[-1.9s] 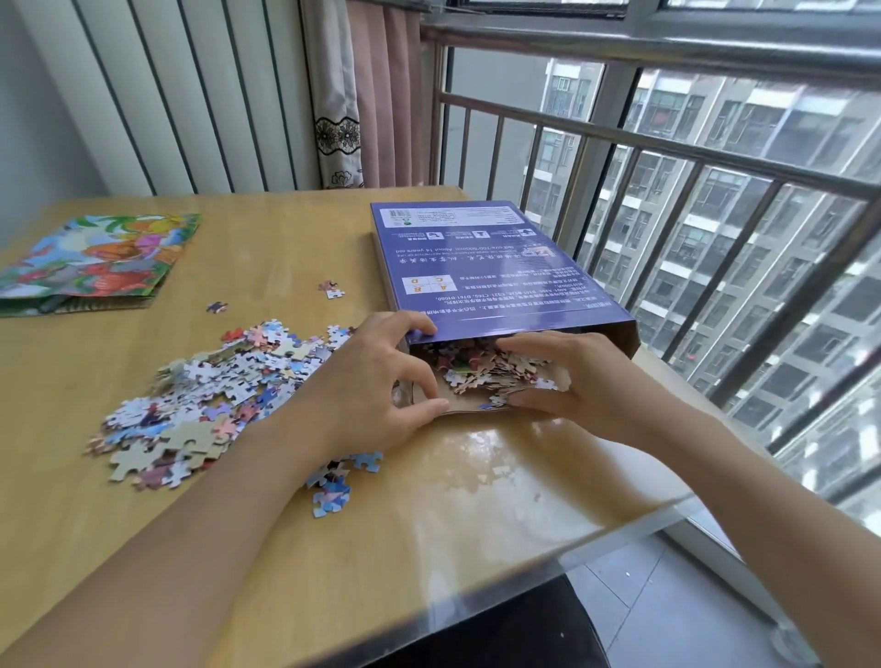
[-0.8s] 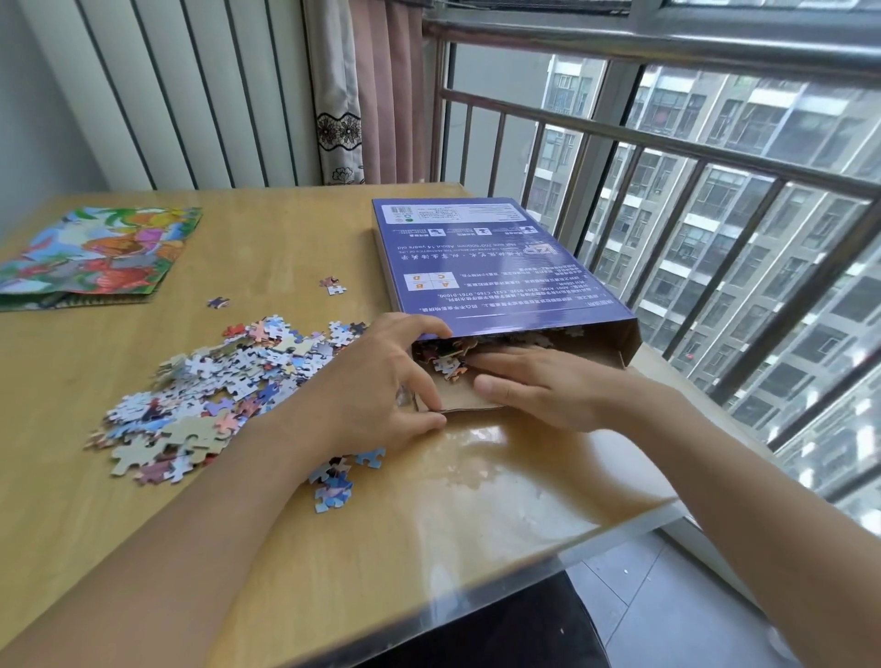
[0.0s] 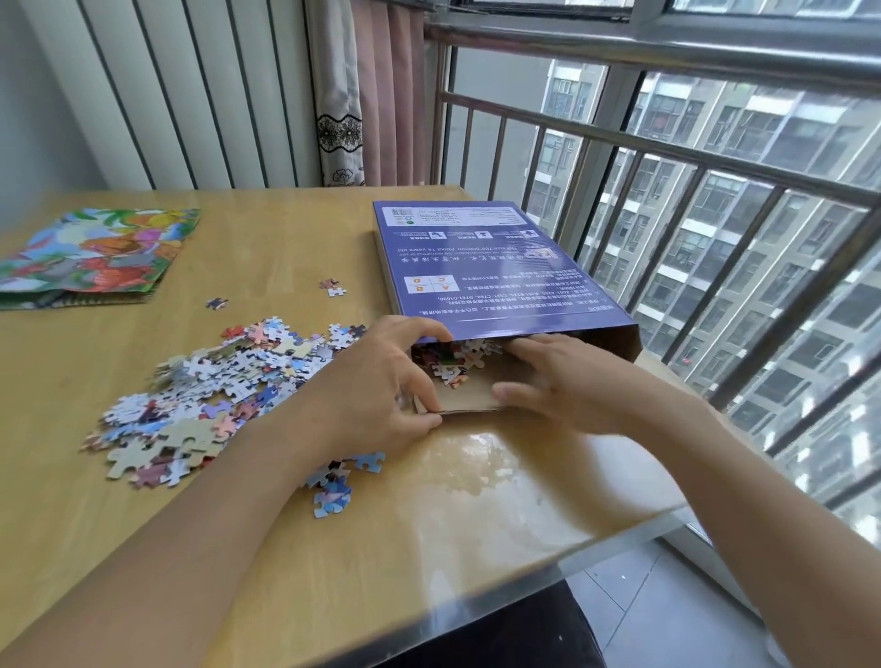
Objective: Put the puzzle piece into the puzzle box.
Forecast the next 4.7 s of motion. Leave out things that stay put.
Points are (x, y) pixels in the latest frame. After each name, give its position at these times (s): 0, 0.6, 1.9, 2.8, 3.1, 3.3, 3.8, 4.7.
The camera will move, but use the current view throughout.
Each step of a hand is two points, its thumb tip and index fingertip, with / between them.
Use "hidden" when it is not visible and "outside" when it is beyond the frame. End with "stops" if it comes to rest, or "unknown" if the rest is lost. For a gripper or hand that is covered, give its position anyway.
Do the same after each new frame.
handful of puzzle pieces: hidden hidden hidden hidden (274, 383) (263, 383) (290, 378) (464, 352)
pile of loose puzzle pieces: (220, 397) (220, 397) (220, 397) (229, 413) (213, 419) (210, 422) (217, 410) (217, 410)
left hand: (444, 420)/(443, 424) (439, 419)/(436, 421) (200, 308)/(224, 302) (236, 337)/(188, 340) (238, 322)/(230, 341) (229, 313)/(231, 329) (223, 305)/(225, 329) (386, 309)/(385, 306)
right hand: (494, 380)/(499, 353) (467, 353)/(448, 334) (228, 281)/(219, 282) (304, 473)/(284, 352) (278, 468)/(263, 337) (274, 455)/(254, 358) (287, 403)/(269, 373) (449, 355)/(453, 347)

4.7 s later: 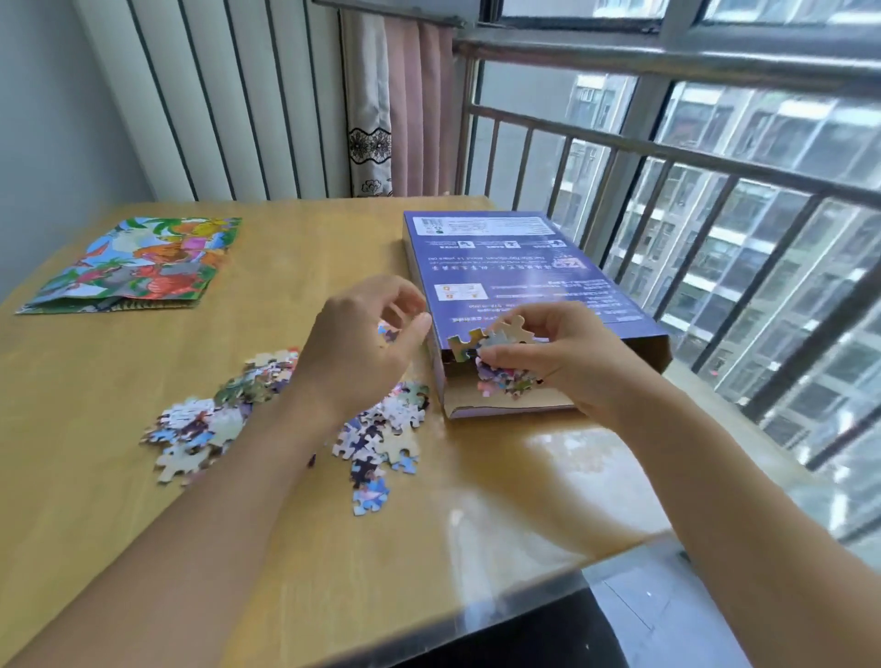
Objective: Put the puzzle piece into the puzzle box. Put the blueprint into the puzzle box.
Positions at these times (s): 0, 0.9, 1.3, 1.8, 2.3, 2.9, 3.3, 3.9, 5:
colorful folded puzzle blueprint: (140, 262) (140, 262) (140, 262) (140, 262) (140, 262) (140, 262) (146, 258) (156, 267) (190, 271)
handful of puzzle pieces: (498, 358) (524, 367) (528, 366) (503, 356) hidden hidden hidden hidden hidden
left hand: (423, 315)/(423, 312) (491, 413)/(487, 420) (492, 415)/(486, 422) (490, 414)/(487, 419) (452, 349)/(443, 361) (203, 323)/(159, 280) (214, 292)/(172, 298) (205, 307)/(192, 320) (163, 304)/(131, 294)
right hand: (484, 361)/(488, 352) (559, 381)/(542, 349) (532, 417)/(516, 414) (510, 395)/(508, 369) (458, 362)/(449, 364) (240, 307)/(253, 277) (226, 305)/(240, 279) (278, 330)/(331, 317) (256, 322)/(282, 313)

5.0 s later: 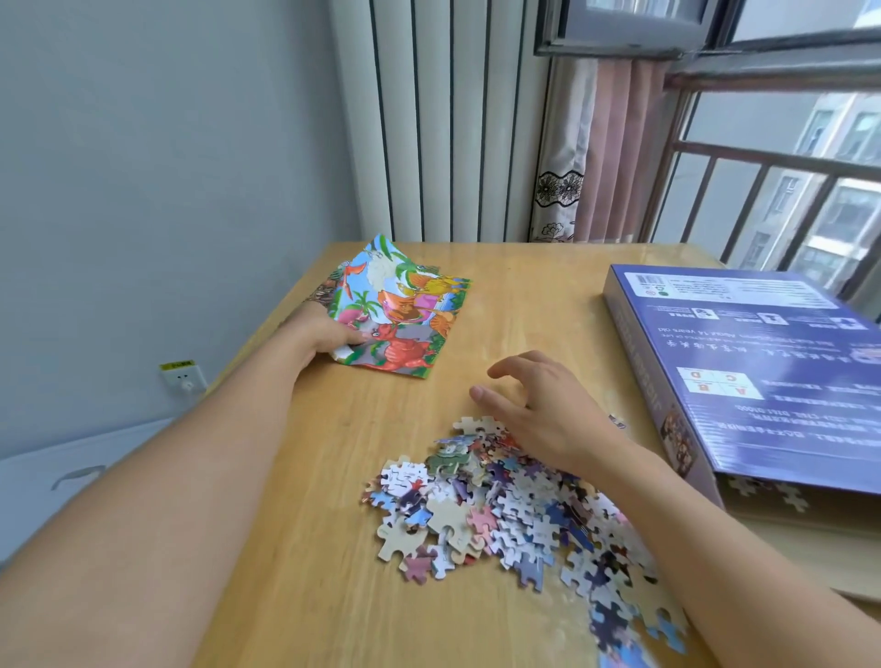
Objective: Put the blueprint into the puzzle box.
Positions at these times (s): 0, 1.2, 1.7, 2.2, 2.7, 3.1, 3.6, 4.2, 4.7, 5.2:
colorful folded puzzle blueprint: (394, 311) (401, 356) (402, 364) stops
handful of puzzle pieces: hidden hidden (491, 449) (482, 435) (552, 396) (694, 440) (731, 479) (719, 481) (736, 466) (736, 466)
small cluster of puzzle pieces: hidden hidden hidden hidden hidden (823, 601) outside outside outside outside
left hand: (373, 343)/(348, 330) (352, 367)/(342, 349) (442, 376)/(427, 350) (456, 406)/(475, 399) (491, 418)/(499, 412) (694, 433)/(693, 424) (815, 576)/(804, 532) (777, 600)/(769, 583) (847, 648)/(816, 599) outside
right hand: (472, 386)/(488, 373) (474, 395)/(486, 368) (490, 504)/(463, 446) (492, 469)/(485, 430) (560, 429)/(572, 416) (735, 484)/(740, 472) (820, 536)/(801, 491) (824, 570)/(791, 546) outside/(860, 648) outside

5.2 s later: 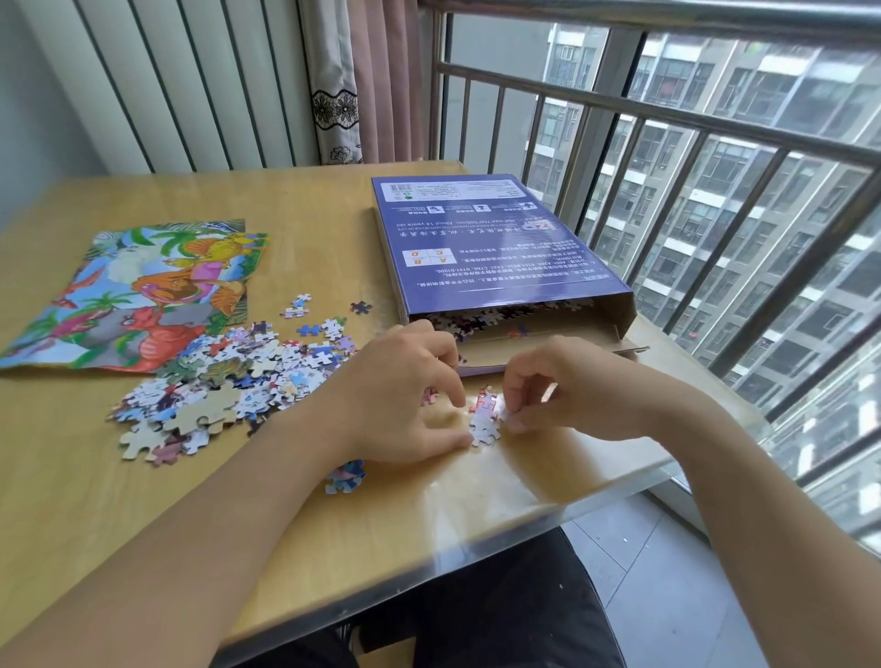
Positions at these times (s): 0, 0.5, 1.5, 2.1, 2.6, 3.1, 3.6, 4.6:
small cluster of puzzle pieces: (487, 416) (481, 410) (485, 422) (404, 435) (390, 454) stops
handful of puzzle pieces: hidden hidden hidden hidden hidden (235, 368) (263, 357) (240, 364)
left hand: (480, 437)/(466, 415) (461, 420)/(462, 411) (466, 354)/(454, 371) (383, 317)/(397, 314) (209, 314)/(198, 300) (210, 326)/(204, 304) (247, 332)/(249, 322) (207, 387)/(221, 335)
right hand: (510, 427)/(514, 417) (505, 432)/(451, 401) (512, 425)/(503, 393) (390, 434)/(401, 369) (257, 431)/(300, 300) (238, 426)/(254, 306) (293, 367)/(282, 334) (241, 407)/(235, 342)

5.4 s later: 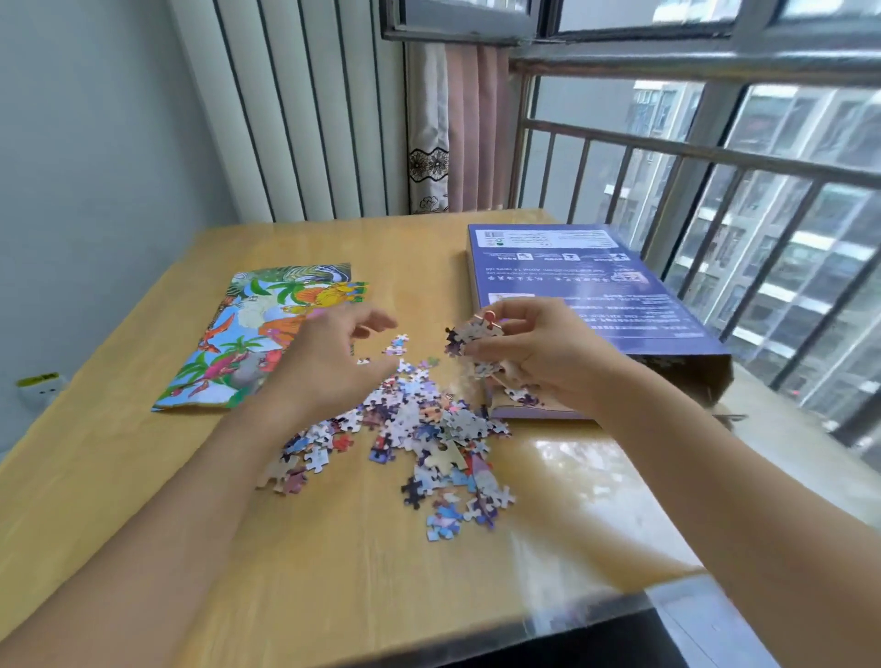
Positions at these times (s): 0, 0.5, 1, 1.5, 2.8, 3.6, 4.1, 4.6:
handful of puzzle pieces: (479, 344) (534, 390) (552, 380) (540, 363) stops
handful of puzzle pieces: hidden hidden hidden hidden (354, 403) (337, 421) (330, 434) (359, 415)
pile of loose puzzle pieces: (399, 420) (399, 420) (399, 420) (399, 420) (365, 415) (332, 424) (349, 418) (403, 446)
left hand: (394, 359)/(397, 327) (545, 420)/(531, 403) (562, 428)/(529, 396) (555, 439)/(529, 417) (350, 413)/(300, 370) (291, 350)/(325, 361) (271, 360)/(298, 395) (341, 435)/(340, 396)
right hand: (467, 354)/(474, 339) (580, 392)/(558, 386) (603, 411)/(583, 400) (574, 441)/(541, 416) (368, 503)/(435, 399) (306, 470)/(359, 348) (299, 461)/(331, 410) (374, 424)/(362, 390)

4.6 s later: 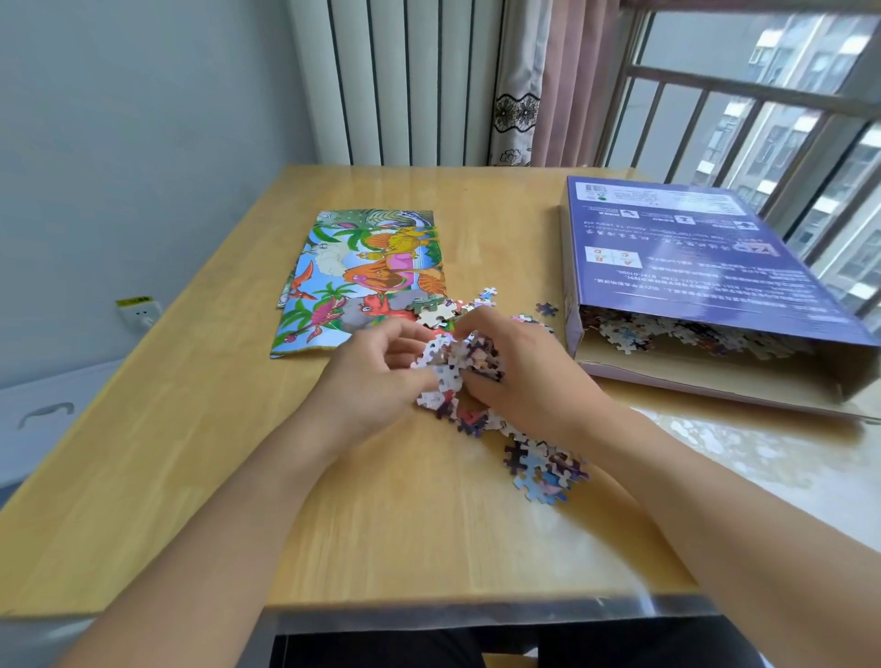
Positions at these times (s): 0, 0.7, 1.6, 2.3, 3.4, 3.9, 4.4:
purple puzzle box: (691, 270) (691, 270) (700, 265) (705, 264) (715, 267) stops
handful of puzzle pieces: (460, 361) (636, 323) (662, 348) (650, 339) (680, 341) stops
pile of loose puzzle pieces: (489, 413) (489, 413) (489, 413) (489, 413) (489, 413) (512, 387) (500, 377)
left hand: (439, 379)/(437, 340) (578, 334)/(583, 303) (649, 395)/(644, 368) (638, 384)/(631, 371) (508, 310)/(528, 301) (468, 309)/(475, 297) (494, 331)/(457, 287)
right hand: (469, 373)/(459, 337) (615, 336)/(629, 316) (757, 340)/(741, 324) (672, 358)/(654, 342) (640, 388)/(627, 387) (571, 406)/(568, 405) (485, 467)/(528, 332)

